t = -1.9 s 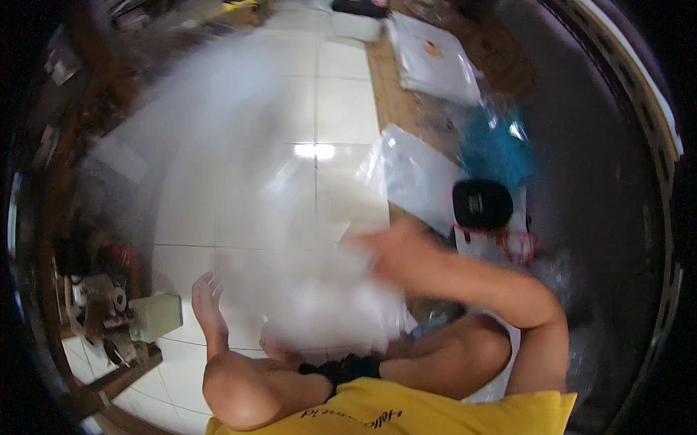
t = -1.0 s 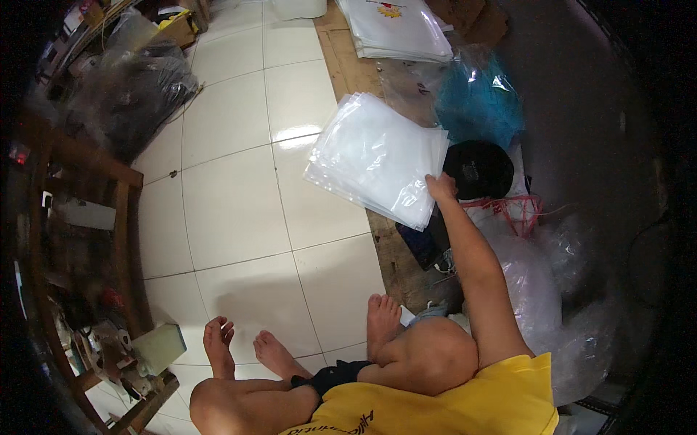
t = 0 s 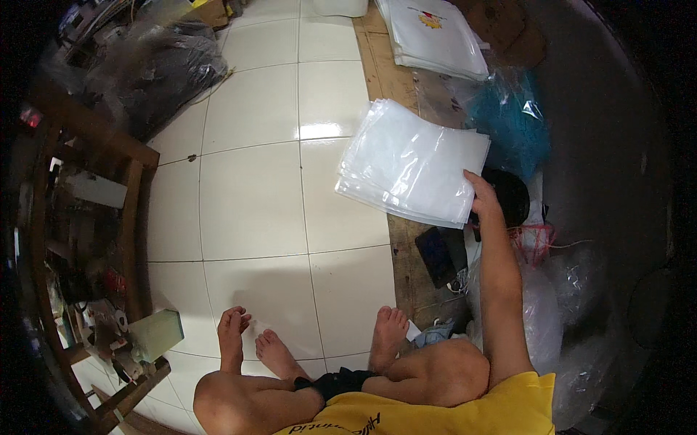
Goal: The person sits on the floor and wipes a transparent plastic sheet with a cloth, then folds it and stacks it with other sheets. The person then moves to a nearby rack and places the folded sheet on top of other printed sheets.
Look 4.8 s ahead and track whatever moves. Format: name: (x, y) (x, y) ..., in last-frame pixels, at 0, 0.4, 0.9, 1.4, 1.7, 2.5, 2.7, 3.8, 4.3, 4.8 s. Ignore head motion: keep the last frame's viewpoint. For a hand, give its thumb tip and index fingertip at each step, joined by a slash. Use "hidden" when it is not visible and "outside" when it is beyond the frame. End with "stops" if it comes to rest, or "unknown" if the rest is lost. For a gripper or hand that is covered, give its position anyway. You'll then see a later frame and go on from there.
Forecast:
stack of translucent plastic sheets: (414, 164) (416, 144) (425, 127) (322, 217) (307, 163) (341, 182) (241, 236) (309, 218) (409, 39) (297, 222)
left hand: (235, 313)/(241, 310) (237, 313)/(243, 309) (243, 318)/(247, 312) (222, 308)/(228, 302) (223, 319)/(230, 314) (248, 315)/(248, 306) (220, 309)/(220, 291) (205, 313)/(210, 297) (155, 298)/(162, 276) (219, 273)/(203, 257)
right hand: (463, 169)/(458, 171) (462, 139)/(473, 127) (485, 96)/(481, 87) (374, 140)/(376, 130) (414, 110)/(398, 87) (375, 188)/(364, 165) (333, 156)/(334, 144) (400, 147)/(397, 138) (444, 70)/(447, 55) (339, 201)/(339, 179)

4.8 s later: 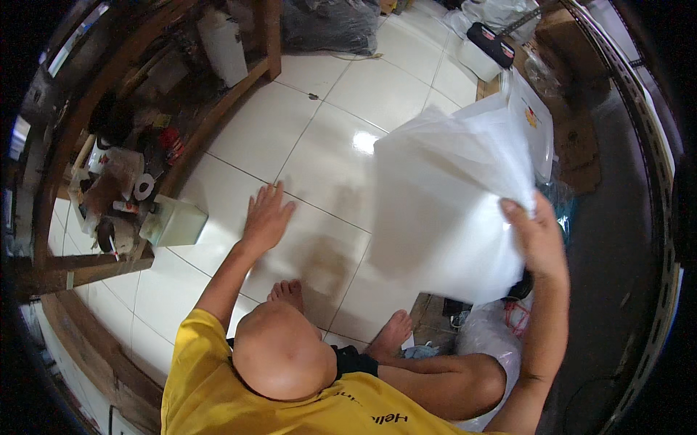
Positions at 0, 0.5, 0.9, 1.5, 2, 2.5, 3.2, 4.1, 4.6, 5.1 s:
stack of translucent plastic sheets: (452, 201) (535, 223) (429, 232) (446, 230) (468, 233) (429, 252) (425, 206) (311, 214) (316, 150) (309, 172)
left hand: (293, 204)/(280, 182) (209, 76)/(256, 63) (365, 250)/(366, 237) (364, 128)/(377, 93) (361, 206)/(377, 227) (345, 210)/(351, 208) (335, 214)/(346, 207) (265, 223)/(259, 215) (259, 215)/(247, 198) (249, 199)/(247, 191)
right hand: (498, 203)/(494, 192) (554, 218)/(545, 213) (562, 153)/(563, 116) (497, 191)/(489, 177) (518, 199)/(519, 187) (520, 240)/(520, 227) (512, 209)/(508, 205) (366, 200)/(372, 197) (371, 203)/(383, 180) (361, 203)/(371, 192)

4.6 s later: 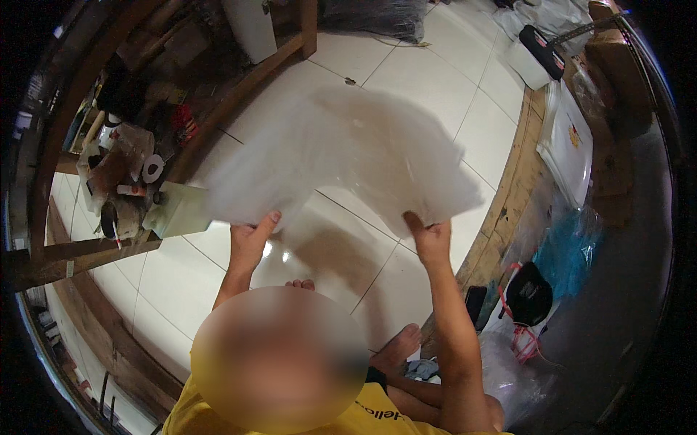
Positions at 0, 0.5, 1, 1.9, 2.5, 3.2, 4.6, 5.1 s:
stack of translucent plastic sheets: (348, 147) (337, 170) (332, 169) (359, 203) (428, 195) (487, 154) hidden hidden
left hand: (275, 213)/(264, 191) (267, 194)/(265, 183) (259, 194)/(262, 187) (274, 210)/(282, 202) (340, 235)/(345, 223) (336, 225)/(322, 189) unknown
right hand: (402, 213)/(419, 189) (391, 210)/(403, 199) (381, 209)/(391, 196) (438, 193)/(434, 184) (507, 163)/(499, 162) (521, 181)/(524, 151) unknown

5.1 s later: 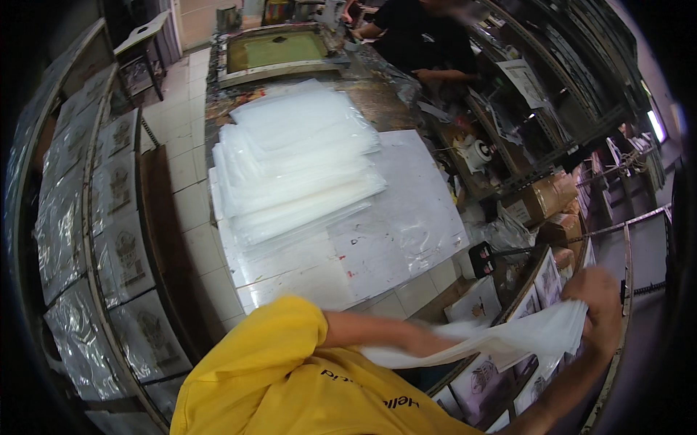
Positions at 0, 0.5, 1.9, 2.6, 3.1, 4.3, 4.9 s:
stack of translucent plastic sheets: (501, 339) (497, 317) (444, 58) (319, 85) (302, 128) (306, 120) (306, 120)
left hand: (443, 356)/(453, 338) (521, 306)/(536, 239) (454, 20)/(435, 17) (266, 94)/(260, 96) (258, 140)/(245, 153) (427, 282)/(430, 275) (395, 405)/(406, 386)
right hand: (565, 316)/(570, 302) (556, 311)/(558, 292) (398, 140)/(371, 138) (374, 81)/(374, 82) (348, 120)/(354, 125) (337, 130)/(337, 119) (406, 197)/(400, 193)

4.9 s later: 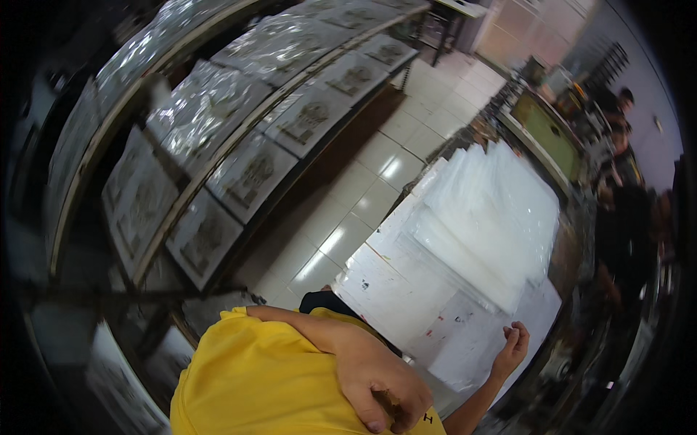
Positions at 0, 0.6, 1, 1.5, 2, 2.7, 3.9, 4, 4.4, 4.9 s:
plastic sheet with gold logo: hidden hidden hidden hidden (57, 171) (57, 171) (57, 171) (57, 171) (57, 171) (50, 190)
left hand: outside/(389, 434) (302, 404)/(307, 412) outside/(286, 431) outside/(232, 420) (248, 424)/(235, 407) (207, 371)/(195, 365) (92, 172)/(81, 153) (93, 171)/(84, 154) (92, 166)/(87, 154) (92, 161)/(87, 150)
right hand: (516, 331)/(515, 324) (375, 390)/(375, 387) (295, 341)/(293, 340) (276, 344)/(278, 344) (266, 313)/(264, 308) (256, 288)/(258, 286) (102, 126)/(87, 124) (105, 122)/(88, 125) (106, 124)/(96, 128) (108, 131)/(99, 127)

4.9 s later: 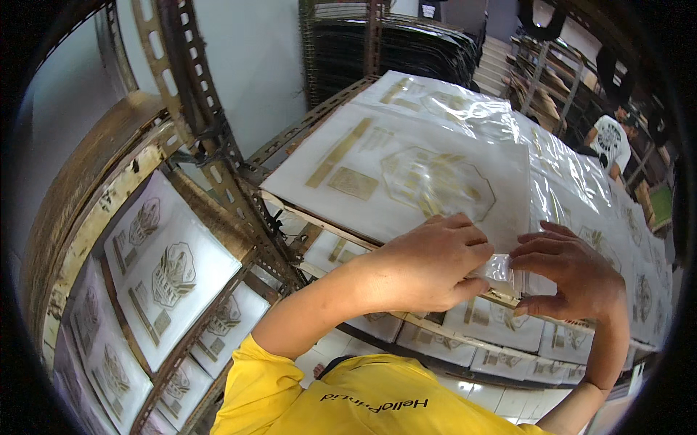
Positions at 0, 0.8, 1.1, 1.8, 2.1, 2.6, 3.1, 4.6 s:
plastic sheet with gold logo: (414, 179) (405, 177) (401, 168) (392, 174) (391, 171) (395, 170) (395, 174) (390, 173)
left hand: (478, 289)/(487, 257) (301, 178)/(317, 163) (306, 178)/(322, 170) (314, 162)/(315, 165) (309, 166)/(318, 164) (313, 160)/(322, 161) (315, 155)/(325, 159) (314, 161)/(327, 161)
right hand: (518, 314)/(518, 269) (318, 195)/(340, 168) (330, 204)/(354, 179) (329, 183)/(358, 172) (330, 197)/(352, 179) (327, 201)/(332, 186) (339, 191)/(343, 186) (329, 200)/(332, 194)

